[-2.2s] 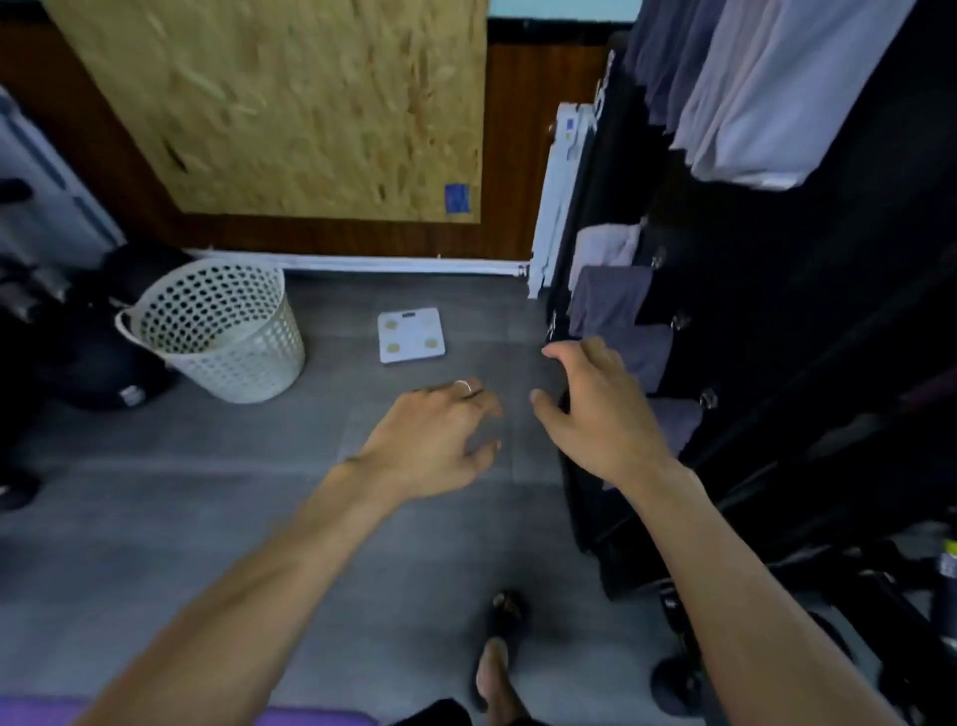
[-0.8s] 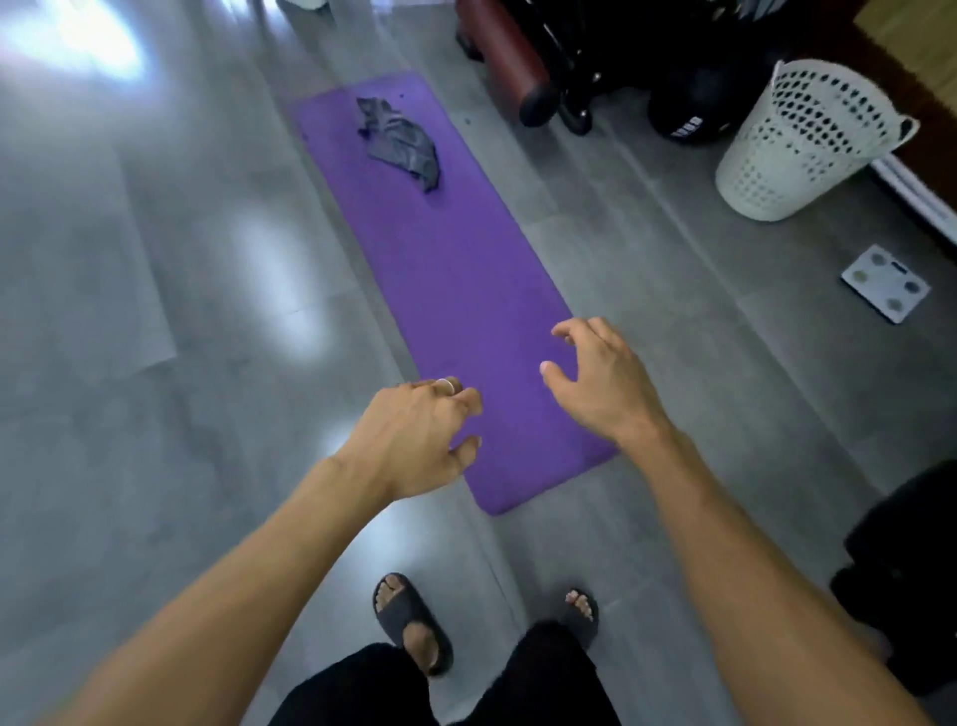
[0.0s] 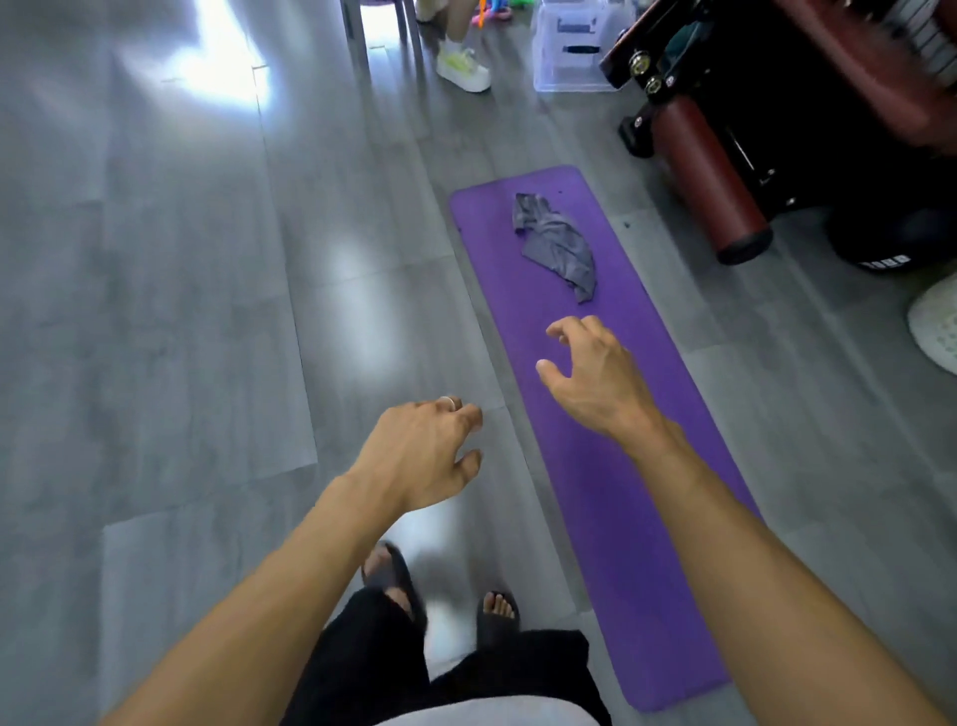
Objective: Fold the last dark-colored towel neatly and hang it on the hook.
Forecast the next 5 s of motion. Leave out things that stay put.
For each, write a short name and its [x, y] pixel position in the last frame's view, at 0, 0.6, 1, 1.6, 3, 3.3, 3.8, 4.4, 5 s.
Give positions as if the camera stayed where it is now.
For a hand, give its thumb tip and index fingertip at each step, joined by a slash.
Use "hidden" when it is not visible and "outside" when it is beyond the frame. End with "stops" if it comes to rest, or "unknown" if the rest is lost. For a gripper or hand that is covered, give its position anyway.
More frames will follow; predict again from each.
dark gray towel with white logo: [556, 244] [556, 244] [556, 244] [554, 237] [609, 342] [601, 331] [587, 356] stops
left hand: [481, 444]/[480, 417] [462, 192]/[468, 188] [525, 188]/[532, 187] [535, 265]/[545, 257] [605, 413]/[620, 412] [590, 367]/[613, 360] [565, 371]/[571, 375] [542, 329]/[561, 335] [528, 282]/[538, 281]
right hand: [541, 360]/[553, 333] [519, 172]/[533, 165] [562, 190]/[573, 188] [566, 282]/[575, 268] [638, 440]/[650, 435] [587, 400]/[605, 399] [594, 449]/[605, 449] [555, 375]/[557, 377] [554, 316]/[565, 313]

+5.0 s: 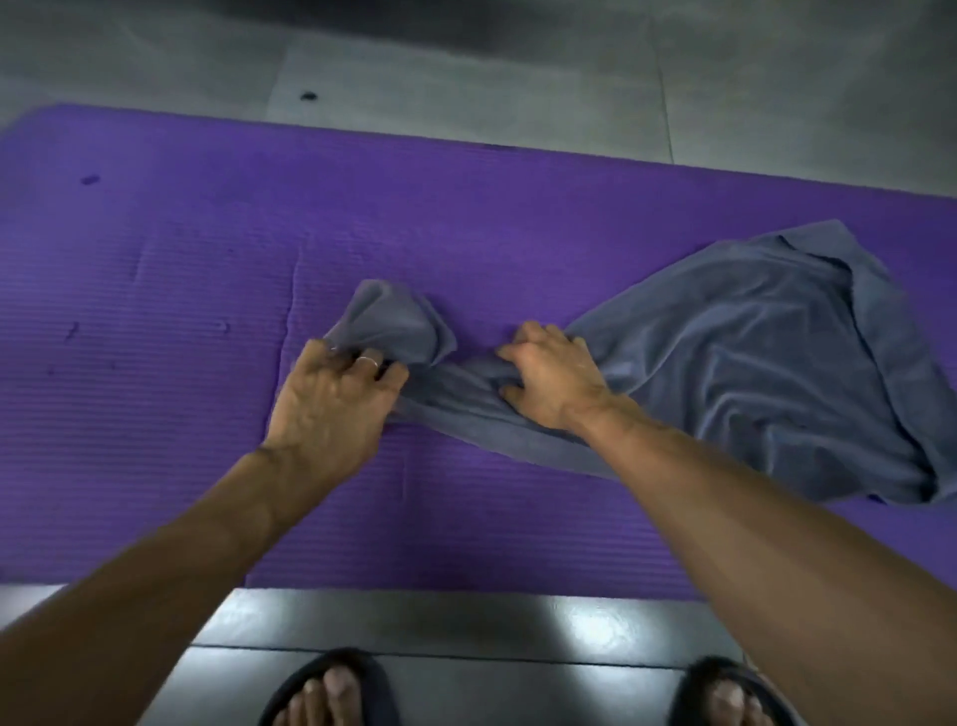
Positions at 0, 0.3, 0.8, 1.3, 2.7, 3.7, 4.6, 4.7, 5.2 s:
dark gray towel with white logo: [658, 367] [607, 431] [554, 429] [501, 442] [346, 379] [270, 387] [366, 348] [394, 348] [447, 351]
left hand: [357, 413]/[373, 380] [323, 538]/[351, 474] [336, 426]/[335, 374] [280, 455]/[217, 417] [111, 459]/[105, 457] [158, 407]/[139, 379] [303, 223]/[293, 216] [345, 204]/[344, 197] [397, 187]/[406, 178]
right hand: [500, 383]/[497, 350] [535, 353]/[529, 339] [399, 338]/[389, 328] [334, 395]/[337, 381] [235, 248]/[234, 231] [146, 283]/[137, 260] [411, 203]/[406, 189] [470, 220]/[474, 199] [517, 189]/[517, 187]

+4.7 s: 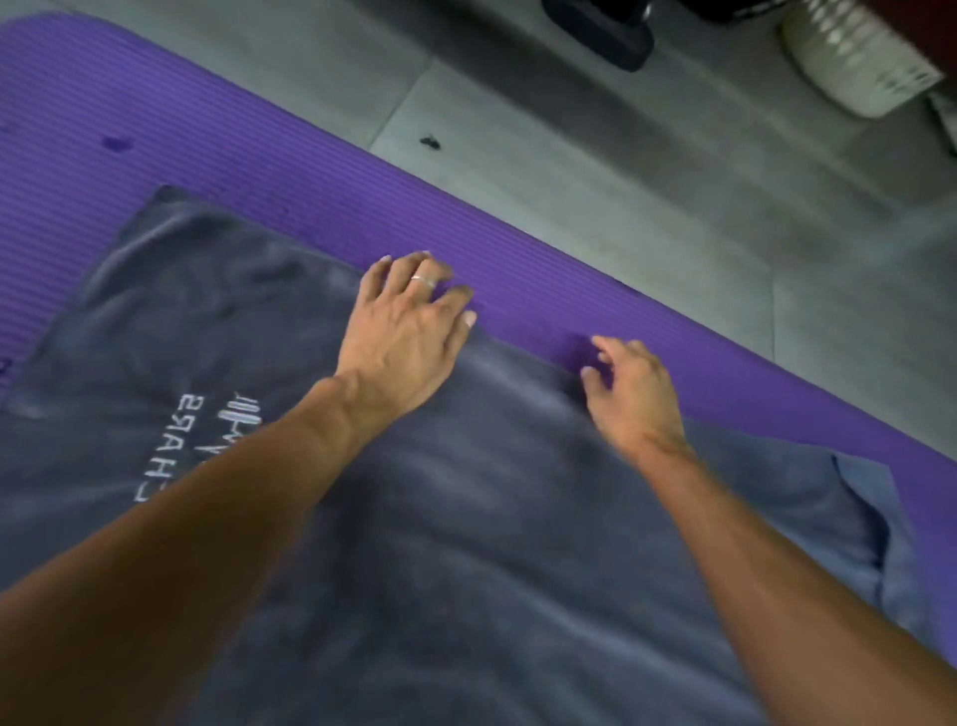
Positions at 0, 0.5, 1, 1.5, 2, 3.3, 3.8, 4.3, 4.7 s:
dark gray towel with white logo: [464, 516] [516, 531] [568, 546] [621, 582] [661, 531] [783, 630] [842, 673] [845, 668] [868, 675]
left hand: [463, 313]/[454, 294] [522, 306]/[533, 298] [619, 439]/[613, 377] [746, 514]/[718, 455] [747, 545]/[736, 471] [895, 534]/[920, 540] [951, 571]/outside [944, 605]/[939, 536] [952, 582]/outside
right hand: [586, 369]/[591, 341] [647, 353]/[647, 350] [709, 485]/[705, 448] [804, 441]/[800, 430] [883, 673]/[875, 627] outside outside [949, 725]/outside outside

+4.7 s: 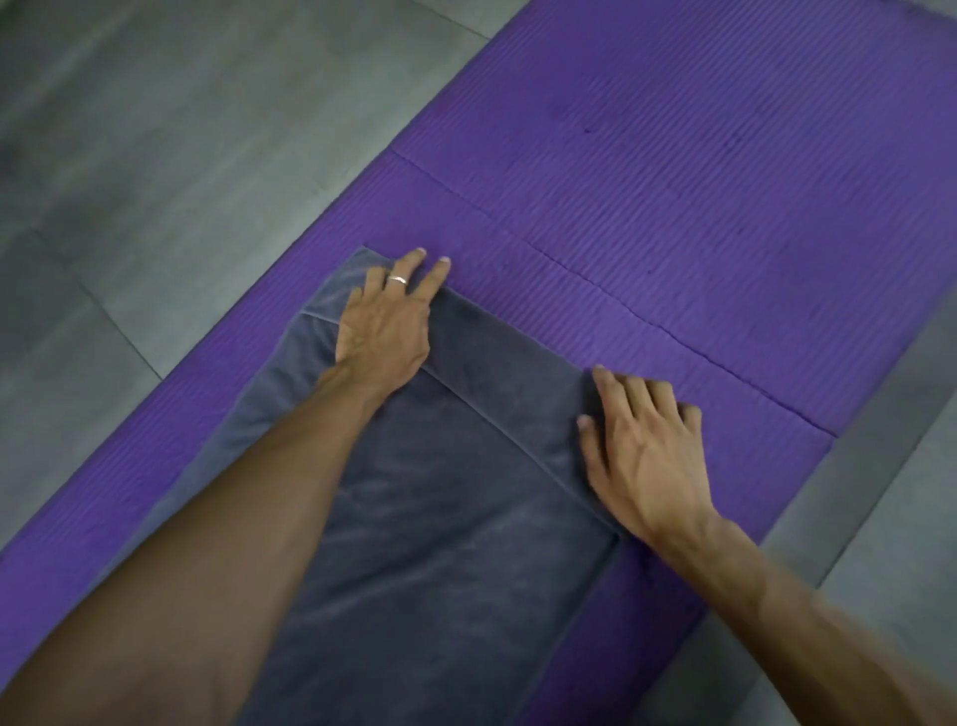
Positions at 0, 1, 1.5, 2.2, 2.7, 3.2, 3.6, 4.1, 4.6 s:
dark gray towel with white logo: [404, 531] outside outside outside outside outside outside outside outside
left hand: [428, 303]/[437, 258] [130, 584]/[150, 557] outside outside outside outside outside outside outside
right hand: [587, 418]/[604, 382] outside outside outside outside outside outside outside outside

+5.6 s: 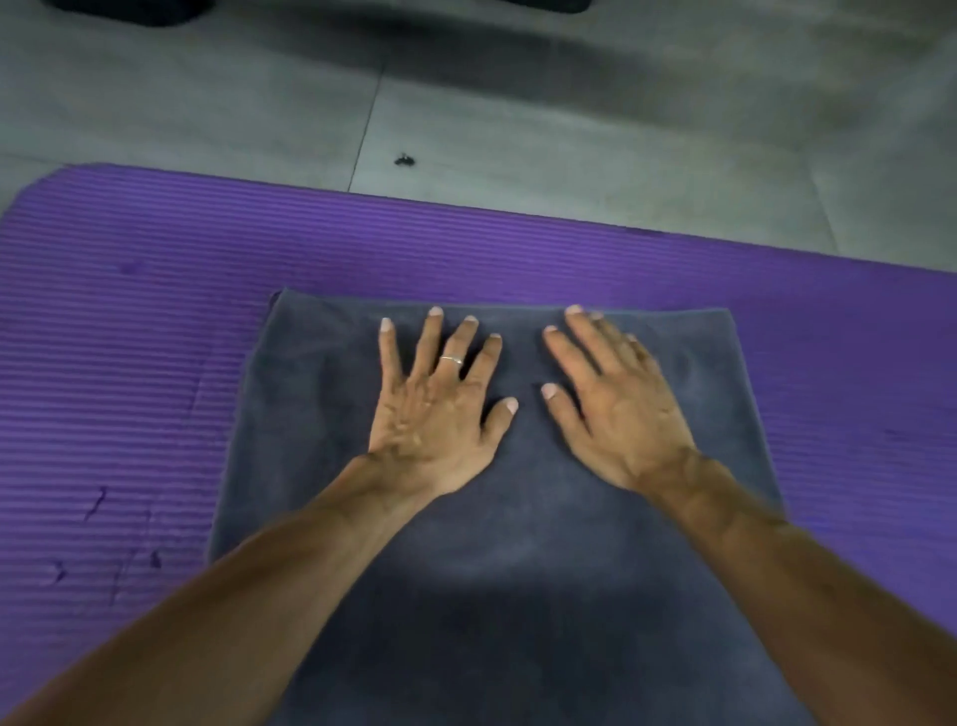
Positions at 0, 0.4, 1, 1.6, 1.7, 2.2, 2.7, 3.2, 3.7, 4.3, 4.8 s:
dark gray towel with white logo: [508, 524] [489, 515] [511, 502] [554, 563] [561, 574] [571, 579] [628, 587] [530, 569] [528, 575] [527, 540] [527, 535]
left hand: [516, 394]/[493, 323] [560, 408]/[510, 314] [682, 476]/[640, 395] [867, 674]/[799, 613] [852, 691]/[834, 674] [817, 658]/outside [711, 667]/[716, 689] [364, 653]/[362, 637] [461, 584]/[408, 519] [570, 549]/[496, 485] [598, 553]/[503, 487]
right hand: [549, 386]/[554, 333] [609, 398]/[611, 344] [718, 374]/[706, 320] [783, 404]/[735, 356] [805, 432]/[747, 377] [828, 393]/[807, 405] [751, 364]/[741, 350] [438, 343]/[433, 318] [436, 492]/[393, 429] [505, 461]/[463, 408] [604, 468]/[552, 412]

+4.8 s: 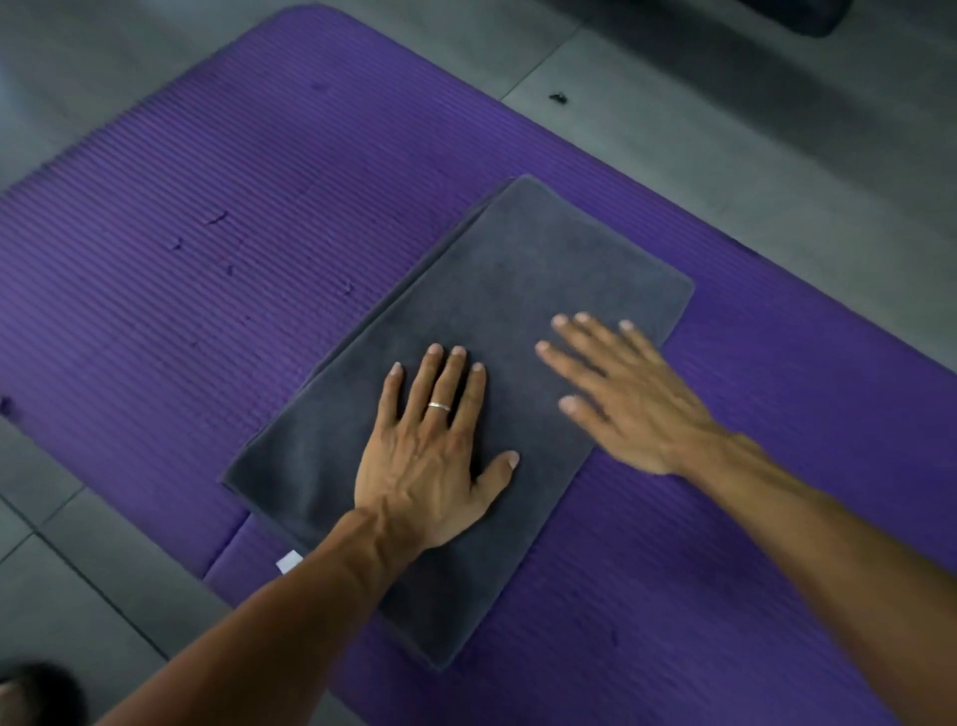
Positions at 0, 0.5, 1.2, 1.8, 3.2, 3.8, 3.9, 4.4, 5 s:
dark gray towel with white logo: [471, 404] [467, 392] [503, 456] [497, 452] [517, 415] [479, 410] [498, 401] [541, 443] [581, 424]
left hand: [516, 446]/[476, 364] [535, 574]/[513, 502] [464, 537]/[464, 551] [372, 431]/[375, 412] [490, 481]/[458, 396] [347, 496]/[354, 468] [369, 406]/[369, 389] [526, 440]/[536, 418] [539, 489]/[518, 364]
right hand: [566, 400]/[553, 340] [637, 426]/[628, 363] [709, 451]/[700, 460] [612, 308]/[603, 299] [627, 337]/[650, 283] [475, 476]/[457, 429] [448, 478]/[429, 418] [583, 428]/[569, 400] [665, 333]/[687, 326]

